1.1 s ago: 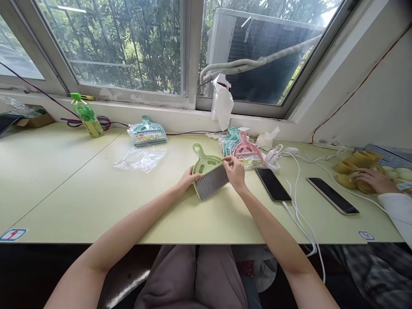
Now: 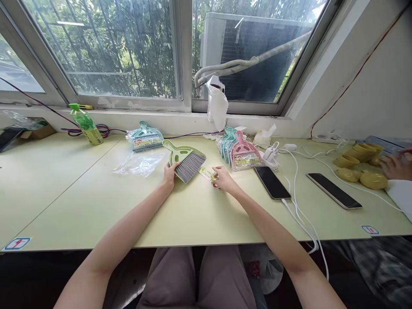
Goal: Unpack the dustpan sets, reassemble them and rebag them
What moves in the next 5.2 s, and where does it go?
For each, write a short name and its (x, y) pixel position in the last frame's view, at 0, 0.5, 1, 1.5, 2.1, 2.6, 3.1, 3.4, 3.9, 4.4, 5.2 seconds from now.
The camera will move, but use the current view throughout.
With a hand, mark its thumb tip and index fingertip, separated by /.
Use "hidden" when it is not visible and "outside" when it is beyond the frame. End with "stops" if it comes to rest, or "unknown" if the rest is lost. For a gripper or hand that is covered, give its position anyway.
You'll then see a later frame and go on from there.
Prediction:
green dustpan and brush set: (185, 161) (186, 163) (186, 162) (180, 158) (188, 162) (196, 163) stops
yellow-green printed label card: (209, 175) (207, 177) (210, 181) (206, 178) (208, 164) (206, 169) (206, 169) (206, 170) stops
left hand: (180, 162)/(177, 160) (181, 162)/(179, 161) (181, 162)/(179, 161) (180, 162)/(174, 158) (190, 169)/(182, 162) (198, 178)/(190, 164) (199, 179)/(191, 165) (201, 180)/(193, 165) (199, 180)/(193, 166) (200, 180)/(194, 166) (195, 178)/(195, 166)
right hand: (213, 183)/(210, 170) (210, 183)/(205, 172) (212, 183)/(208, 175) (212, 177)/(212, 176) (209, 166)/(212, 171) (207, 172)/(212, 176) (207, 174)/(212, 176) (206, 173)/(212, 175) (206, 174)/(212, 177) (216, 165)/(225, 160) (206, 173)/(208, 168)

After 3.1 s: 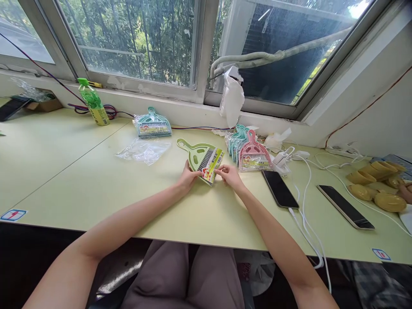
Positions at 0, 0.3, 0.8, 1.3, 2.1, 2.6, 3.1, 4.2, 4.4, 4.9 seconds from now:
clear plastic bag: (143, 151) (143, 151) (143, 151) (143, 151) (143, 151) (143, 151) (143, 151) (130, 153) (164, 145) (172, 145)
left hand: (204, 175)/(197, 159) (206, 176)/(198, 159) (204, 176)/(198, 160) (204, 176)/(200, 161) (200, 173)/(201, 160) (198, 171)/(199, 159) (197, 171)/(198, 157) (164, 155)/(168, 154) (176, 159)/(183, 161) (172, 158)/(177, 160)
right hand: (212, 170)/(217, 173) (212, 169)/(217, 173) (211, 171)/(217, 175) (223, 163)/(232, 159) (212, 169)/(214, 165) (211, 171)/(213, 167) stops

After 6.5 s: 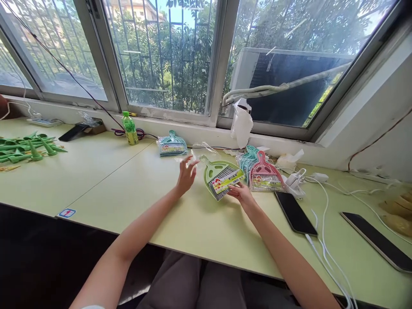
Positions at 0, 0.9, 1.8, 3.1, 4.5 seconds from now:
green dustpan and brush set: (221, 177) (216, 184) (215, 177) (218, 174) (220, 171)
clear plastic bag: (198, 156) (190, 176) (197, 166) (214, 162) (217, 162)
left hand: (193, 167)/(196, 161) (190, 165)/(192, 165) (178, 153)/(188, 154) (209, 171)/(214, 171) (215, 185)/(204, 164)

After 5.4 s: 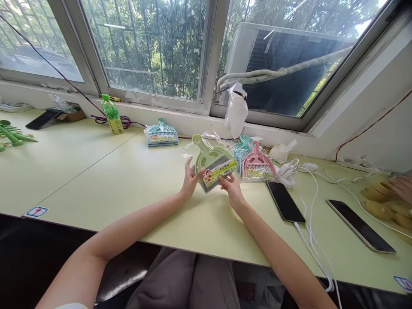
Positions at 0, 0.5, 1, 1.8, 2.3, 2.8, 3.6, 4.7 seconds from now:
green dustpan and brush set: (213, 162) (212, 168) (218, 171) (223, 163) (217, 166) (223, 167) (219, 165) (222, 163)
yellow-green printed label card: (219, 170) (218, 177) (222, 178) (227, 168) (219, 172) (223, 172) (220, 172) (224, 170)
clear plastic bag: (208, 153) (211, 160) (216, 162) (218, 157) (213, 161) (221, 163) stops
left hand: (207, 173)/(195, 157) (212, 180)/(209, 168) (216, 185)/(212, 167) (211, 173)/(214, 171) (210, 175)/(209, 167) unknown
right hand: (218, 178)/(221, 175) (225, 172)/(227, 173) (232, 168)/(234, 174) (228, 172)/(232, 172) (221, 177)/(225, 176) (225, 176)/(231, 177) (223, 176)/(228, 175) (226, 173)/(232, 174)

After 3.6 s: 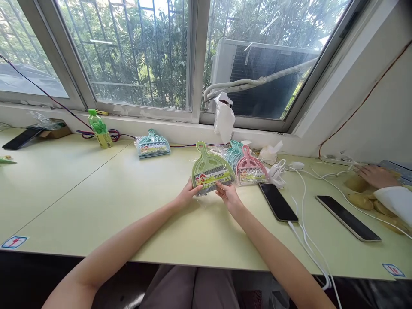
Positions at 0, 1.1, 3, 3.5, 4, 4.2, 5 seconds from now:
green dustpan and brush set: (211, 171) (214, 169) (210, 172) (210, 173) (196, 171) (196, 173) (201, 174)
yellow-green printed label card: (212, 178) (217, 175) (212, 179) (213, 180) (197, 174) (197, 178) (202, 179)
clear plastic bag: (211, 171) (214, 170) (210, 174) (210, 175) (196, 175) (197, 178) (201, 175)
left hand: (205, 184)/(203, 175) (210, 191)/(211, 184) (203, 184)/(198, 172) (205, 185)/(202, 174) (187, 175)/(190, 171) (186, 176)/(190, 172) (190, 187)/(195, 182)
right hand: (216, 182)/(221, 180) (219, 179)/(225, 179) (215, 180)/(217, 180) (215, 180)/(218, 180) (225, 176)/(222, 175) (221, 183)/(213, 173) (220, 178)/(215, 175)

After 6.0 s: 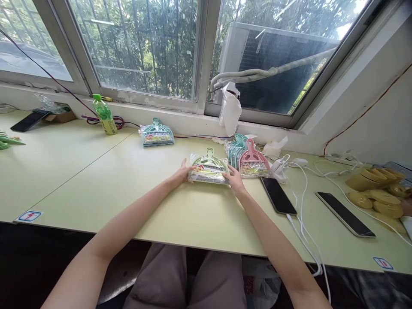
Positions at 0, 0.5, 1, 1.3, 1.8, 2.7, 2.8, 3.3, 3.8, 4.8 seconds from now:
green dustpan and brush set: (209, 168) (213, 167) (209, 167) (209, 166) (233, 162) (255, 160) stops
yellow-green printed label card: (209, 173) (212, 171) (208, 170) (209, 170) (234, 168) (254, 166) (254, 165) (252, 166) stops
clear plastic bag: (209, 169) (213, 168) (209, 168) (209, 167) (232, 163) (255, 161) stops
left hand: (195, 166)/(189, 159) (201, 169)/(200, 170) (196, 168)/(194, 164) (196, 169)/(188, 160) (222, 177)/(218, 178) (242, 171)/(242, 168) (241, 170)/(240, 167) (242, 169)/(238, 167) (240, 166)/(237, 173) (238, 173)/(236, 174)
right hand: (222, 172)/(226, 163) (225, 172)/(229, 164) (216, 176)/(222, 164) (219, 175)/(224, 163) (244, 172)/(243, 157) (266, 169)/(272, 158) (263, 170)/(272, 158) (254, 168)/(252, 165) (255, 169)/(252, 161) (253, 168)/(248, 163)

